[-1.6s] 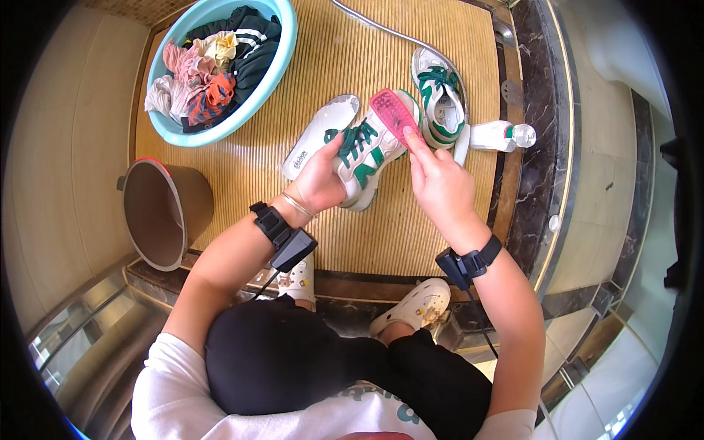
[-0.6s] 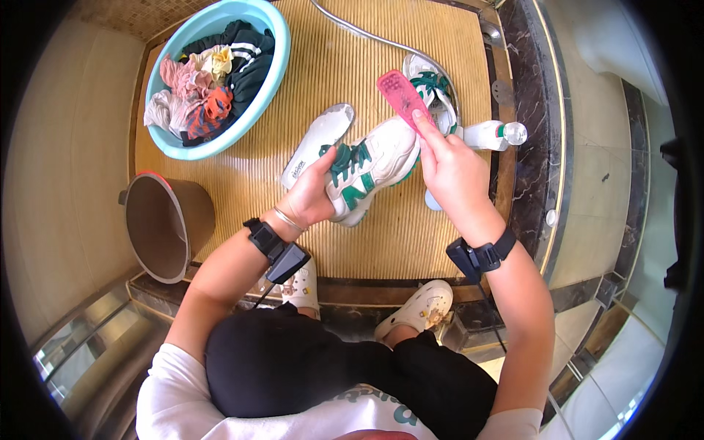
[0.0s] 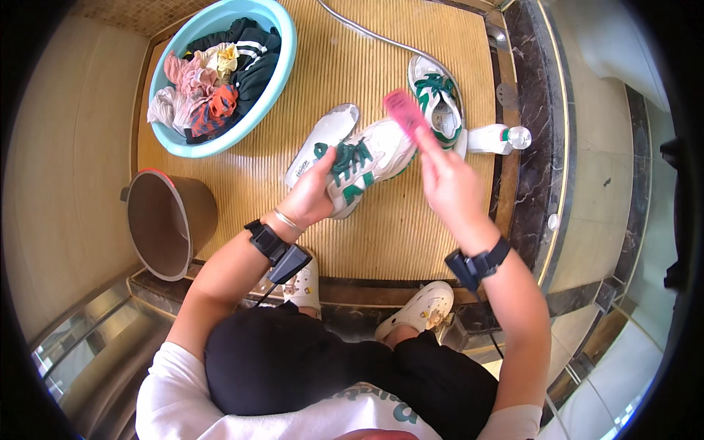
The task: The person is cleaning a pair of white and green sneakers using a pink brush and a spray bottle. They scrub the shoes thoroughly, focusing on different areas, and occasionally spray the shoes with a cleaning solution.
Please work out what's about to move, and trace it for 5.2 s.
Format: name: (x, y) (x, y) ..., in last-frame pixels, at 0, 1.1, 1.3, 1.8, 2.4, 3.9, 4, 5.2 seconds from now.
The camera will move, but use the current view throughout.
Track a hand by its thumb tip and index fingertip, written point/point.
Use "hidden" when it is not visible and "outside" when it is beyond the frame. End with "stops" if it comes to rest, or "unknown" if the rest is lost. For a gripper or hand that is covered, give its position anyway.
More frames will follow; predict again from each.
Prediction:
white and green sneaker: (366, 163) (367, 148) (361, 130) (370, 138) (350, 132) (331, 101) (332, 99) (360, 93)
white and green sneaker: (437, 100) (437, 100) (437, 100) (437, 100) (437, 100) (437, 100) (437, 100) (422, 102)
pink scrub brush: (407, 117) (380, 126) (365, 172) (389, 153) (425, 162) (415, 184) (403, 211) (403, 211)
white handheld shower head: (461, 147) (461, 147) (461, 147) (461, 147) (461, 147) (461, 147) (461, 147) (449, 175)
left hand: (332, 148)/(357, 148) (327, 133)/(366, 131) (318, 126)/(359, 120) (341, 144)/(365, 136) (345, 163)/(352, 154) (313, 98)/(344, 88) (317, 97)/(342, 87) (421, 164)/(425, 143)
right hand: (423, 158)/(417, 127) (395, 177)/(390, 144) (379, 216)/(371, 184) (408, 197)/(403, 169) (430, 204)/(434, 174) (416, 176)/(425, 147) (437, 159)/(446, 134) (443, 190)/(458, 177)

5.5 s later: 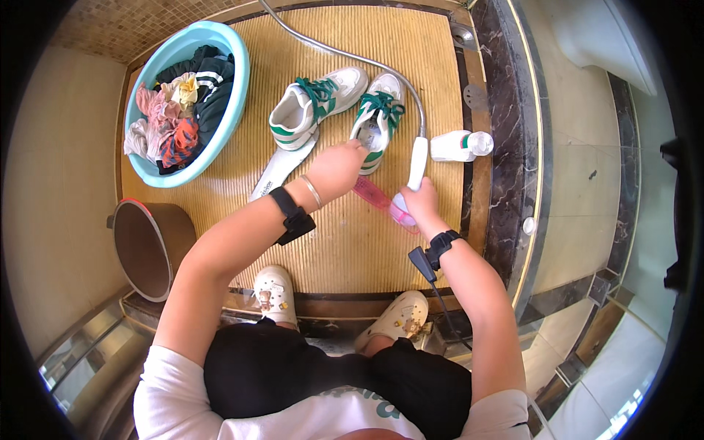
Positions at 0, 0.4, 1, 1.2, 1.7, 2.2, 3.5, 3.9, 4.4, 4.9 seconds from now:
white and green sneaker: (376, 121) (345, 169) (345, 164) (344, 168) (337, 180) (323, 182) (325, 196) (325, 197) (333, 193) (327, 193)
pink scrub brush: (380, 199) (380, 199) (380, 199) (380, 199) (380, 199) (361, 217) (328, 184) (349, 190) (379, 163) (360, 187)
white handheld shower head: (412, 185) (392, 169) (380, 162) (386, 161) (402, 180) stops
left hand: (351, 166)/(356, 162) (322, 219)/(321, 215) (340, 178)/(342, 179) (334, 174)/(341, 175) (331, 186)/(334, 182) (313, 184)/(319, 182) (327, 190)/(334, 195) (321, 189)/(329, 192) (327, 188)/(337, 190) (317, 189)/(326, 185)
right hand: (403, 187)/(412, 182) (383, 171)/(388, 168) (369, 167)/(375, 162) (375, 160)/(382, 158) (402, 191)/(410, 180) (386, 235)/(371, 218) (341, 212)/(341, 191) (352, 215)/(362, 193) (375, 183)/(386, 168) (352, 210)/(363, 193)

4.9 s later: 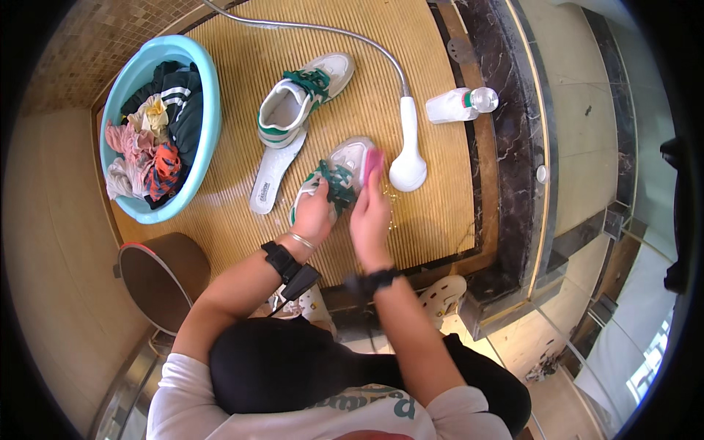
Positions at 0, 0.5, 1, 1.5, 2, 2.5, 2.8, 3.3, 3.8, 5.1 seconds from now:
white and green sneaker: (336, 179) (337, 179) (337, 178) (336, 177) (341, 201) (347, 206) (355, 208) (355, 223) (348, 216) (335, 171)
pink scrub brush: (372, 167) (362, 196) (374, 162) (367, 146) (361, 158) (358, 183) (402, 176) (359, 204) (353, 193) (280, 193)
left hand: (323, 176)/(331, 170) (326, 177)/(336, 173) (325, 178)/(335, 173) (334, 173)/(346, 169) (359, 211)/(362, 201) (368, 224)/(372, 208) (376, 227)/(381, 215) (372, 248)/(380, 236) (369, 240)/(372, 225) (348, 203)/(352, 189)
right hand: (364, 191)/(373, 170) (352, 223)/(364, 201) (365, 185)/(377, 165) (364, 171)/(369, 147) (377, 179)/(366, 153) (380, 202)/(367, 184) (421, 194)/(406, 181) (387, 218)/(369, 206) (373, 210)/(360, 193) (307, 196)/(291, 188)

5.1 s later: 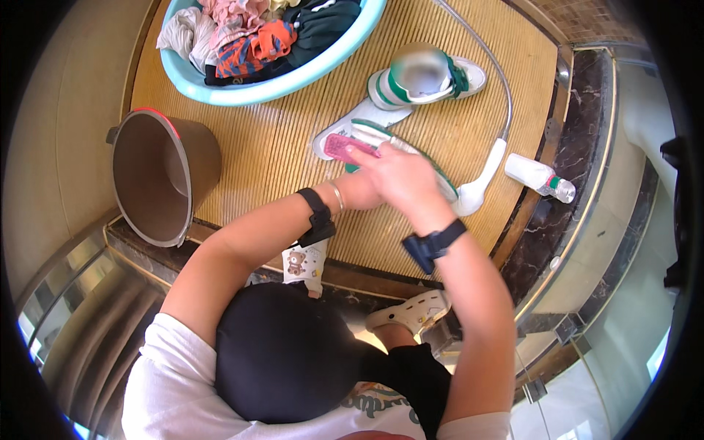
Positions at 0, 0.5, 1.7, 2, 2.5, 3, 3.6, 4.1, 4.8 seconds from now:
white and green sneaker: (403, 158) (390, 161) (401, 169) (395, 163) (390, 163) (391, 170) (398, 168) (409, 161) (415, 148)
pink scrub brush: (350, 150) (360, 142) (354, 127) (431, 167) (433, 185) (422, 171) (388, 141) (409, 178) (417, 165)
left hand: (399, 193)/(407, 182) (399, 194)/(404, 181) (402, 193)/(407, 183) (400, 196)/(398, 186) (395, 196)/(395, 185) (399, 200)/(405, 184) (394, 197)/(404, 182) (392, 145)/(424, 162) (384, 118)/(422, 147)
right hand: (373, 167)/(361, 150) (384, 164)/(367, 148) (377, 153)/(358, 132) (437, 191)/(427, 164) (436, 211)/(435, 187) (416, 194)/(424, 169) (391, 172)/(390, 145) (398, 208)/(408, 181) (399, 195)/(417, 167)

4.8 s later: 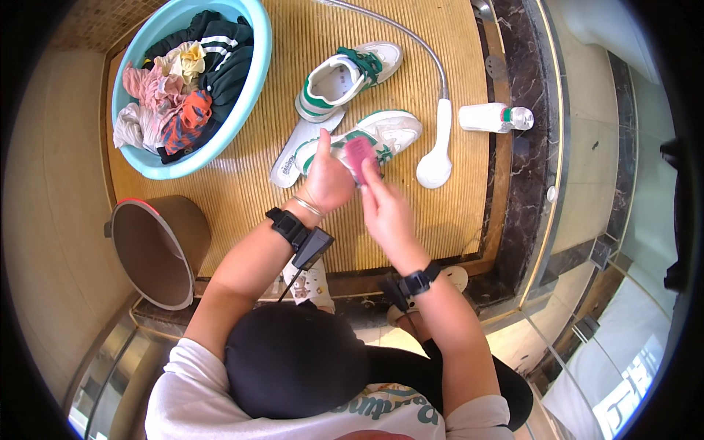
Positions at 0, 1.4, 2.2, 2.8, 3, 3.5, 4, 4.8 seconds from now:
pink scrub brush: (362, 158) (384, 175) stops
white spray bottle: (494, 118) (494, 118) (419, 175) (406, 186) (408, 186) (421, 185) (424, 183) (456, 173)
left hand: (322, 128)/(371, 138) (366, 153)/(360, 149) (350, 157)/(353, 140) (347, 146)/(349, 138) (350, 147)/(351, 140) (360, 149)/(363, 144) unknown
right hand: (362, 192)/(365, 160) (433, 164)/(462, 152) (413, 195)/(427, 157) (403, 201)/(415, 160) (404, 203)/(417, 163) (416, 203)/(429, 165) (421, 198)/(433, 160) (442, 184)/(469, 156)

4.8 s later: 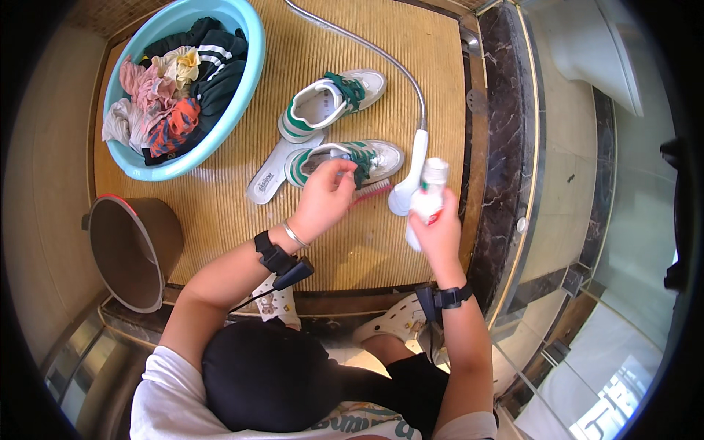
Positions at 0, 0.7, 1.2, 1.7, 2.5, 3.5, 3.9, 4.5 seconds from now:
pink scrub brush: (366, 194) (366, 194) (366, 194) (360, 193) (385, 185) (369, 169) (362, 172) (356, 172)
white spray bottle: (427, 202) (467, 180) stops
left hand: (351, 177)/(352, 170) (339, 169)/(331, 156) (345, 165)/(339, 165) (327, 218)/(326, 210) (341, 212)/(341, 206) (349, 160)/(345, 160) (345, 147)/(354, 158) (342, 146)/(353, 152)
right hand: (412, 213)/(441, 186) (374, 212)/(384, 213) (394, 186)/(408, 186) (402, 187)/(408, 184) (418, 179)/(420, 176) (371, 201)/(374, 173) (358, 206)/(361, 181) (351, 200)/(354, 178)

